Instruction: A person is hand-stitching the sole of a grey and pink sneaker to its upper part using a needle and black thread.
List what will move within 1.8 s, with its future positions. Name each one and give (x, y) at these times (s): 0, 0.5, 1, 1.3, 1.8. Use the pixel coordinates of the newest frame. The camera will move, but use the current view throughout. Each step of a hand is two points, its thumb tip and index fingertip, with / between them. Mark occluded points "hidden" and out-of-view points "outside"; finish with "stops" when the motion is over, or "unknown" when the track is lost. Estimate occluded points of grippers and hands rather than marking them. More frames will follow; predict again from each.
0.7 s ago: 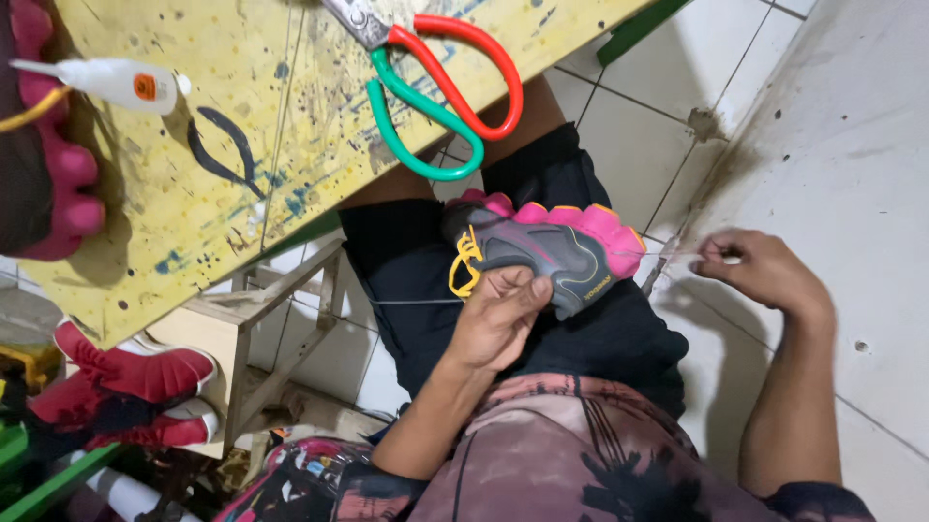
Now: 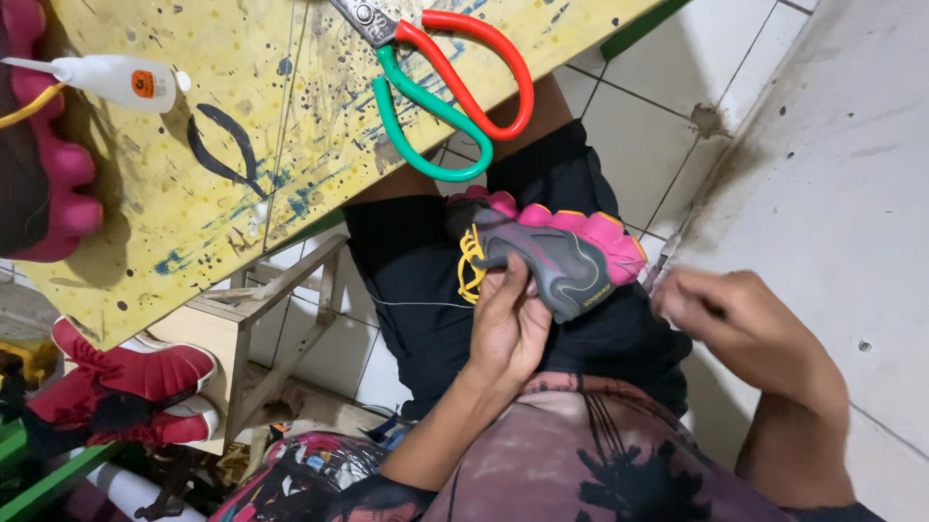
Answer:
left hand: (516, 258)/(535, 243) (529, 273)/(532, 297) (554, 301)/(536, 322) (567, 306)/(568, 313) (553, 308)/(546, 323)
right hand: (665, 308)/(666, 327) (583, 322)/(654, 305) (601, 322)/(654, 330) (594, 327)/(641, 340) (594, 326)/(636, 349)

